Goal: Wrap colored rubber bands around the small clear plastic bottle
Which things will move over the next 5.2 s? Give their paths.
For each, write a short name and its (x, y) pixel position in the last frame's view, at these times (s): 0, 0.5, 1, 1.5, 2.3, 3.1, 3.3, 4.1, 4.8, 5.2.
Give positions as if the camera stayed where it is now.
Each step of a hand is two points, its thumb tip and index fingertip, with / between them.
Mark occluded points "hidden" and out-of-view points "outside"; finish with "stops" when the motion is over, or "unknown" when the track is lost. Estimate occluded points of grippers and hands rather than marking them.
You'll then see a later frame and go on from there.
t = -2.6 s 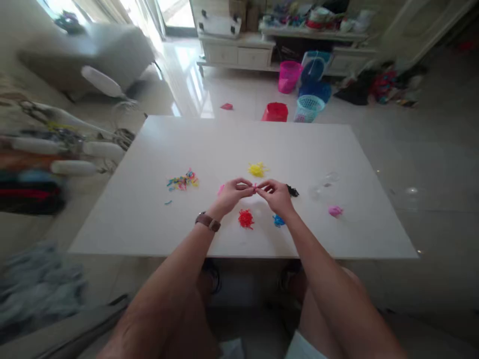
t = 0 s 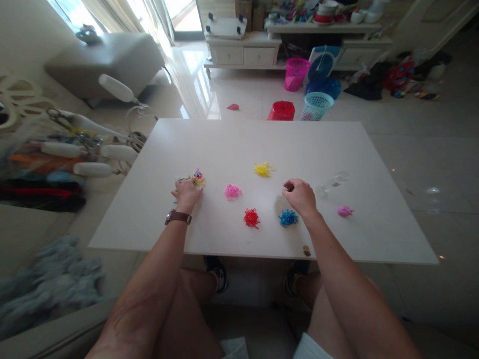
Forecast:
small bunch of colored rubber bands: hidden hidden hidden (195, 183) (202, 176) (258, 188) (261, 190) (255, 181) (263, 186) (263, 189)
black rubber band: hidden hidden hidden hidden hidden hidden hidden hidden (270, 186) (298, 187)
left hand: (200, 187)/(198, 182) (199, 184)/(197, 181) (200, 184)/(198, 181) (198, 189)/(198, 186) (204, 176)/(200, 173) (259, 192)/(259, 189) (263, 194)/(262, 190) (257, 183)/(254, 180) (266, 187)/(262, 185) (265, 189)/(261, 186)
right hand: (286, 190)/(284, 189) (286, 191)/(283, 189) (285, 192)/(283, 190) (285, 193)/(283, 191) (279, 192)/(278, 192) (259, 190)/(258, 186) (260, 190)/(261, 191) (267, 162)/(273, 165) (273, 187)/(273, 187) (300, 188)/(299, 187)

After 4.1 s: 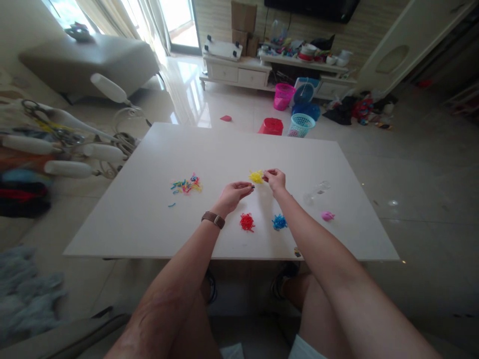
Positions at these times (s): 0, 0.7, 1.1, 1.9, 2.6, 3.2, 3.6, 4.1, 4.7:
small bunch of colored rubber bands: (251, 186) (259, 191) (259, 193) (260, 196) (257, 194) hidden hidden hidden hidden
black rubber band: hidden (266, 191) (288, 193) hidden hidden hidden hidden hidden hidden
left hand: (254, 188)/(251, 185) (262, 192)/(258, 190) (262, 193)/(257, 191) (263, 195)/(259, 194) (262, 193)/(259, 193) (255, 174)/(251, 174) (222, 177)/(221, 175) (187, 189)/(182, 184) (183, 184)/(182, 184)
right hand: (262, 170)/(267, 173) (268, 192)/(268, 192) (290, 195)/(289, 194) (272, 199)/(271, 200) (287, 214)/(285, 211) (280, 208)/(278, 206) (277, 208)/(274, 205) (272, 211)/(270, 209) (274, 214)/(271, 211)

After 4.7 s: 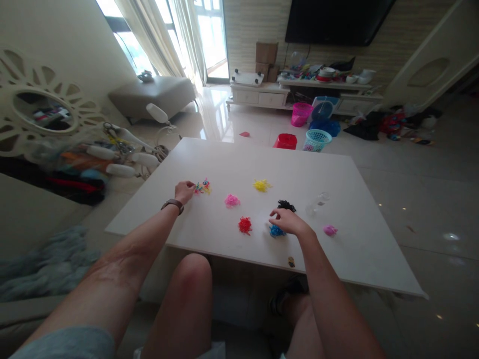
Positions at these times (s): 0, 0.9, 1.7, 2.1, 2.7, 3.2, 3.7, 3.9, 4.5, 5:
handful of mixed rubber bands: hidden hidden (212, 187) (252, 206) (259, 203) (250, 197) (245, 194) (246, 195) (250, 199) (249, 198)
left hand: (196, 187)/(195, 187) (208, 193)/(209, 190) (215, 185)/(216, 182) (251, 204)/(253, 200) (261, 201)/(262, 198) (252, 193)/(250, 192) (242, 191)/(246, 187) (245, 193)/(248, 187) (253, 200)/(251, 194) (251, 198)/(248, 193)
right hand: (271, 221)/(270, 218) (270, 215)/(269, 215) (266, 214)/(265, 214) (267, 202)/(266, 206) (266, 198)/(266, 200) (269, 199)/(270, 199) (265, 180)/(265, 181) (254, 184)/(253, 186) (256, 187)/(257, 188) (269, 182)/(267, 180)

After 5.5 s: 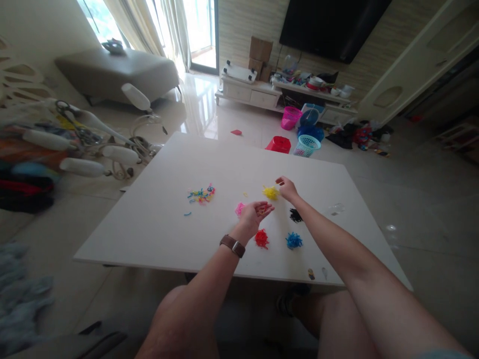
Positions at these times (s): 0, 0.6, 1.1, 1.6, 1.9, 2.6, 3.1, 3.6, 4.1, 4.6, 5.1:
handful of mixed rubber bands: (264, 208) (259, 207) (217, 189) (234, 194) (233, 194) (242, 196) (245, 197) (245, 199) (245, 198) (256, 203) (268, 215)
left hand: (262, 206)/(265, 203) (257, 204)/(260, 198) (212, 189)/(213, 184) (228, 190)/(231, 185) (227, 190)/(231, 185) (245, 195)/(241, 187) (248, 196)/(246, 187) (246, 195)/(246, 188) (243, 194)/(244, 188) (257, 205)/(262, 194) (268, 216)/(273, 209)
right hand: (280, 189)/(275, 184) (280, 193)/(278, 192) (265, 200)/(264, 200) (267, 192)/(262, 193) (245, 196)/(243, 195) (258, 190)/(258, 191) (248, 204)/(244, 205) (251, 202)/(248, 206) (275, 188)/(273, 190) (267, 198)/(262, 193) (277, 214)/(273, 216)

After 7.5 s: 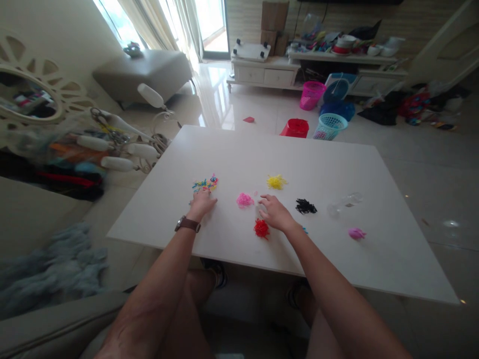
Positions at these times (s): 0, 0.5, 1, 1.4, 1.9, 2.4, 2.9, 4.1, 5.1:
left hand: (215, 199)/(212, 195) (207, 199)/(204, 196) (210, 202)/(211, 199) (211, 203)/(213, 198) (209, 200)/(211, 198) (207, 194)/(208, 192) (217, 186)/(213, 184) (259, 188)/(258, 188) (271, 201)/(264, 201)
right hand: (261, 211)/(257, 204) (254, 201)/(252, 201) (252, 202)/(248, 204) (254, 204)/(251, 205) (257, 208)/(253, 210) (257, 209)/(254, 211) (257, 209)/(253, 210) (271, 202)/(269, 206) (268, 200)/(265, 202)

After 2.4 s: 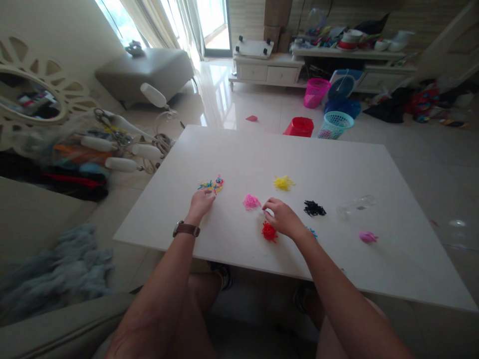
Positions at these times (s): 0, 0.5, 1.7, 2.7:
left hand: (213, 196)/(214, 193) (224, 188)/(219, 186) (267, 191)/(266, 190) (281, 204)/(272, 203)
right hand: (265, 211)/(261, 213) (265, 211)/(261, 213) (280, 204)/(278, 209) (277, 203)/(274, 205)

